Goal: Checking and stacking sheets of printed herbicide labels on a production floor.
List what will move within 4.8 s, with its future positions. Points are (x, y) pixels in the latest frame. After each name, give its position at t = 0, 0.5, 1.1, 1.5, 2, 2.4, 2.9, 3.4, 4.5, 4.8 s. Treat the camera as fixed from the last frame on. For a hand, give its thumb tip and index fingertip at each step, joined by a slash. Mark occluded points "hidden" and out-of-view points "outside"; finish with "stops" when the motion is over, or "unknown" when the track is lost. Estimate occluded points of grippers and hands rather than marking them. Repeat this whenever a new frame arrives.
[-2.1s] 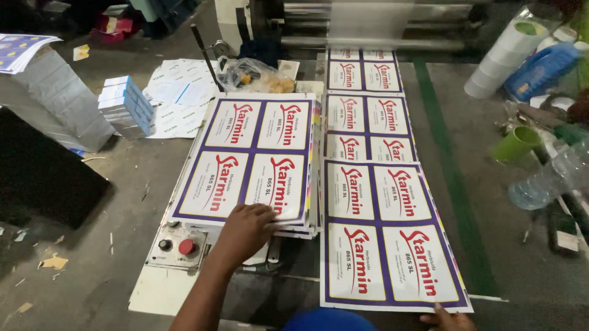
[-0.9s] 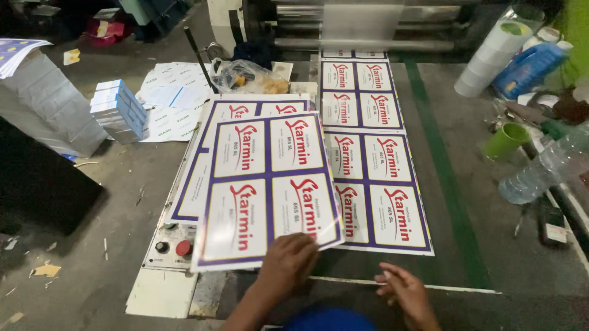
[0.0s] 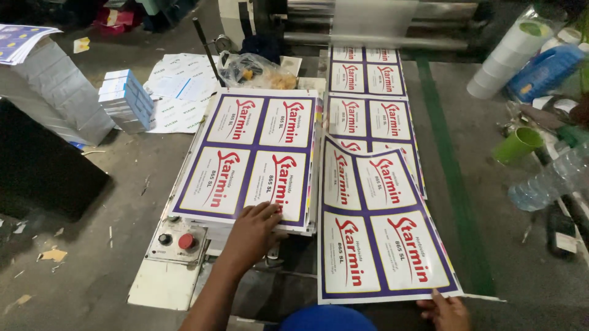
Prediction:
Starmin label sheet: (366, 213) (381, 225) (370, 194) (363, 125) stops
Starmin label sheet: (254, 149) (258, 149) (256, 153) (283, 178) (345, 193) (374, 220) (375, 229) (373, 195) (365, 136) (365, 136)
Starmin label sheet: hidden hidden hidden (253, 144) (253, 144) (253, 144) (260, 153) (261, 156) (376, 211) (382, 225)
left hand: (285, 238)/(280, 216) (280, 208)/(278, 203) (284, 218)/(282, 215) (338, 267)/(335, 261) (301, 235)/(298, 223) (273, 227)/(272, 214) (282, 221)/(280, 218) (286, 226)/(284, 221) (289, 231)/(278, 207) (282, 222)/(277, 214)
right hand: (434, 291)/(433, 286) (446, 309)/(446, 304) (423, 268)/(420, 268) (374, 275)/(368, 263) (409, 276)/(404, 274) (441, 301)/(439, 297) (440, 310)/(438, 307) (429, 269)/(428, 269) (434, 291)/(433, 286) (445, 308)/(444, 307)

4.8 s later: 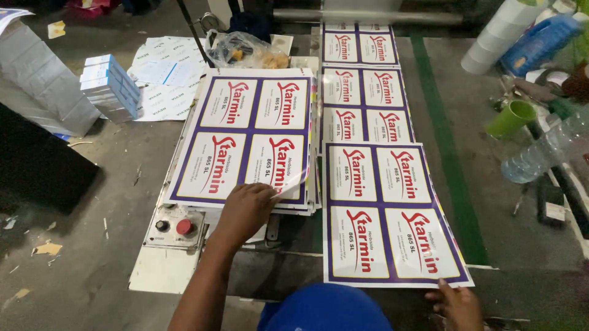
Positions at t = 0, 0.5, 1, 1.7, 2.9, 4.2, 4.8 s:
Starmin label sheet: (380, 204) (373, 195) (362, 29) stops
Starmin label sheet: (250, 131) (257, 139) (264, 150) (332, 171) (369, 188) (372, 96) (372, 96)
Starmin label sheet: hidden hidden (203, 128) (203, 128) (253, 138) (367, 184) (379, 195)
left hand: (279, 206)/(274, 198) (290, 211)/(285, 210) (301, 222)/(299, 219) (310, 220)/(307, 207) (286, 208)/(282, 206) (278, 212)/(270, 189) (263, 189)/(258, 187)
right hand: (440, 280)/(439, 279) (427, 269)/(425, 265) (416, 255)/(416, 248) (399, 249)/(396, 244) (425, 257)/(424, 254) (429, 259)/(426, 255) (436, 269)/(436, 265)

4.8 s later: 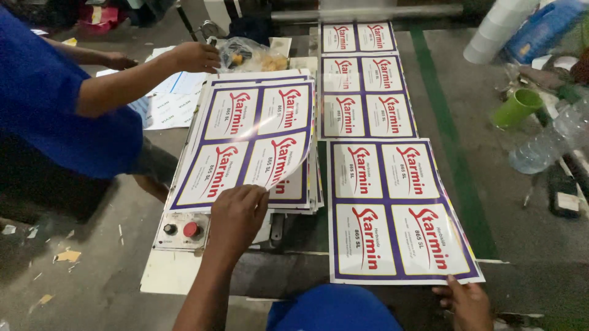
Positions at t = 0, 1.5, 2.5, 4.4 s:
Starmin label sheet: (386, 201) (381, 130) stops
Starmin label sheet: (252, 140) (318, 173) (379, 203) (365, 45)
left hand: (267, 197)/(263, 196) (347, 261)/(343, 246) (265, 202)/(262, 199) (270, 206)/(267, 206)
right hand: (449, 276)/(448, 272) (376, 255)/(371, 250) (433, 279)/(432, 276) unknown

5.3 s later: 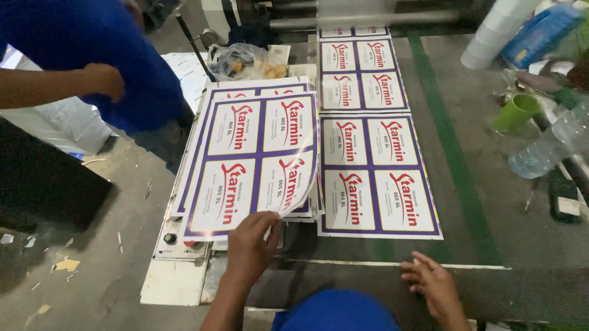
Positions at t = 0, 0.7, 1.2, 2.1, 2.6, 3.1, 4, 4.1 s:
Starmin label sheet: (259, 154) (335, 176) (389, 203) (355, 45) stops
Starmin label sheet: hidden (250, 140) (252, 140) (262, 153) (301, 178) (364, 189) (377, 197) (374, 190)
Starmin label sheet: hidden hidden hidden hidden (229, 147) (229, 147) (259, 152) (260, 150)
left hand: (277, 222)/(275, 216) (318, 238)/(316, 224) (270, 210)/(268, 204) (271, 219)/(268, 213) (357, 269)/(352, 256) (279, 223)/(271, 202) (272, 218)/(268, 216) (272, 218)/(269, 215)
right hand: (416, 259)/(414, 253) (395, 252)/(390, 247) (447, 283)/(443, 277) (430, 258)/(428, 254) (364, 255)/(357, 251) (434, 270)/(429, 266) (437, 275)/(435, 270) (433, 266)/(431, 261)

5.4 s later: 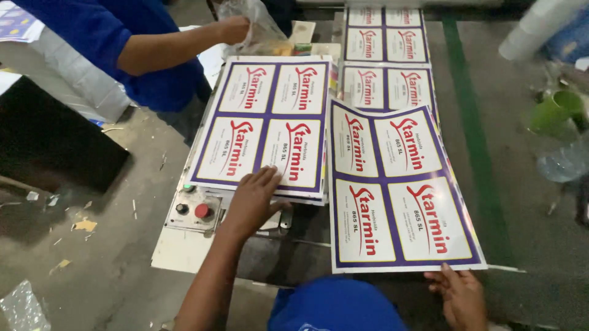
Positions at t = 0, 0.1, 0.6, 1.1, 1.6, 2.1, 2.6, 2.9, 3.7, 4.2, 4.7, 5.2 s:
Starmin label sheet: (384, 180) (396, 188) (400, 194) (391, 168) (384, 32) stops
Starmin label sheet: (268, 116) (268, 116) (270, 121) (270, 129) (299, 151) (358, 162) (406, 195) (398, 190) (381, 37) stops
Starmin label sheet: hidden hidden hidden hidden (226, 123) (226, 123) (270, 122) (271, 125) (284, 136) (334, 162) (391, 193) (395, 197)
Starmin label sheet: hidden hidden hidden hidden hidden hidden hidden hidden (260, 122) (260, 122) (260, 122) (271, 127)
left hand: (287, 202)/(280, 178) (283, 202)/(277, 180) (273, 188)/(271, 183) (272, 193)/(270, 189) (341, 239)/(341, 229) (304, 208)/(300, 189) (279, 182)/(275, 180) (290, 196)/(287, 195) (322, 218)/(322, 212) (333, 224)/(330, 211) (279, 201)/(276, 184) (289, 200)/(285, 197)
right hand: (445, 267)/(441, 260) (455, 274)/(451, 268) (453, 282)/(449, 277) (436, 247)/(432, 244) (381, 240)/(373, 232) (418, 247)/(414, 243) (462, 284)/(458, 279) (452, 282)/(449, 277) (404, 249)/(401, 240) (400, 246)/(395, 242) (451, 278)/(448, 273) (448, 288)/(446, 283)

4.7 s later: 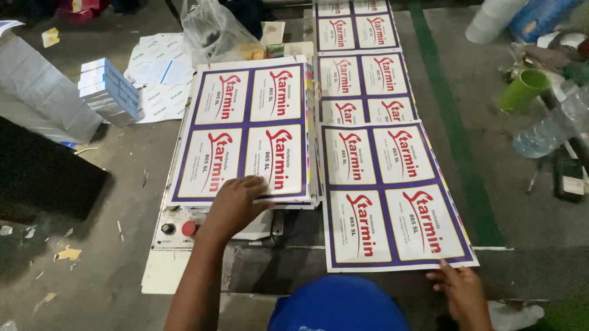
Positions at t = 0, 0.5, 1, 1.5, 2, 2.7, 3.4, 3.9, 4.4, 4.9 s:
Starmin label sheet: (380, 187) (384, 190) (373, 160) (354, 15) stops
Starmin label sheet: (246, 125) (254, 130) (254, 135) (285, 157) (300, 166) (302, 165) (377, 167) (370, 127) (362, 83) (362, 83)
Starmin label sheet: hidden hidden hidden (228, 109) (228, 109) (228, 109) (244, 121) (244, 120) (285, 135) (360, 162)
left hand: (269, 204)/(264, 188) (278, 203)/(274, 201) (277, 202)/(274, 200) (349, 242)/(343, 231) (290, 204)/(284, 196) (286, 207)/(282, 197) (263, 198)/(261, 196) (257, 191)/(253, 188) (337, 224)/(333, 213) (277, 205)/(269, 182)
right hand: (444, 263)/(440, 258) (442, 273)/(439, 269) (430, 237)/(426, 237) (362, 237)/(354, 231) (384, 238)/(376, 232) (374, 228)/(373, 223) (431, 239)/(433, 233) (412, 191)/(412, 187) (351, 214)/(344, 210) (423, 235)/(420, 232)

